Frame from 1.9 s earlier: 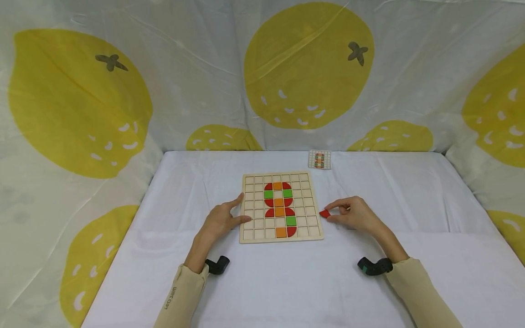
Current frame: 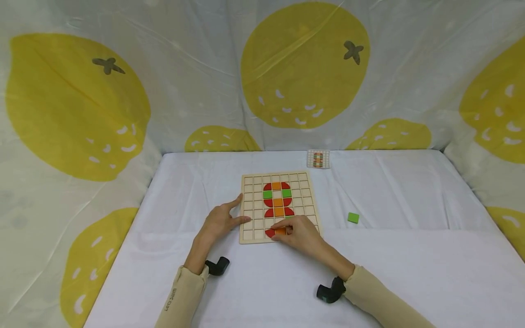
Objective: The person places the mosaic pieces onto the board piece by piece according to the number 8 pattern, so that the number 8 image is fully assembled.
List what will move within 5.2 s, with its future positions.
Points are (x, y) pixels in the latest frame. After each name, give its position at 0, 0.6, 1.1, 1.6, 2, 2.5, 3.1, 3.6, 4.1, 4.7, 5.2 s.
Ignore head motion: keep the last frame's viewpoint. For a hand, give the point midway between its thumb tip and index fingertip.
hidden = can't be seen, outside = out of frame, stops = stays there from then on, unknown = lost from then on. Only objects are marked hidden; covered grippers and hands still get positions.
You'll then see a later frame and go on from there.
green square mosaic piece: (354, 218) (354, 218) (354, 218) (354, 218) (354, 218) (354, 218) (350, 217) (328, 215) (286, 219) (273, 222) (271, 222)
right hand: (263, 235) (263, 234) (267, 233) (309, 221) (341, 219) (351, 221) (345, 220) (323, 217) (279, 222) (267, 223) (264, 223)

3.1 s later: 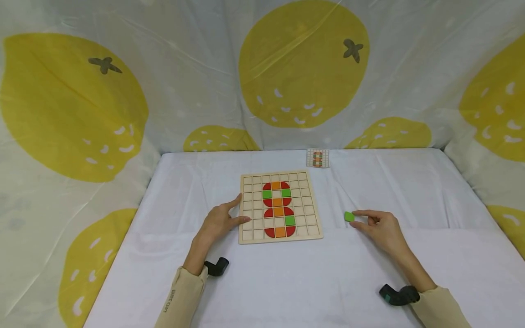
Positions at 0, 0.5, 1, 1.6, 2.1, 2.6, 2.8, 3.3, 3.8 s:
green square mosaic piece: (349, 217) (328, 214) (285, 219) (273, 222) (270, 222) stops
right hand: (345, 220) (323, 217) (279, 222) (266, 224) stops

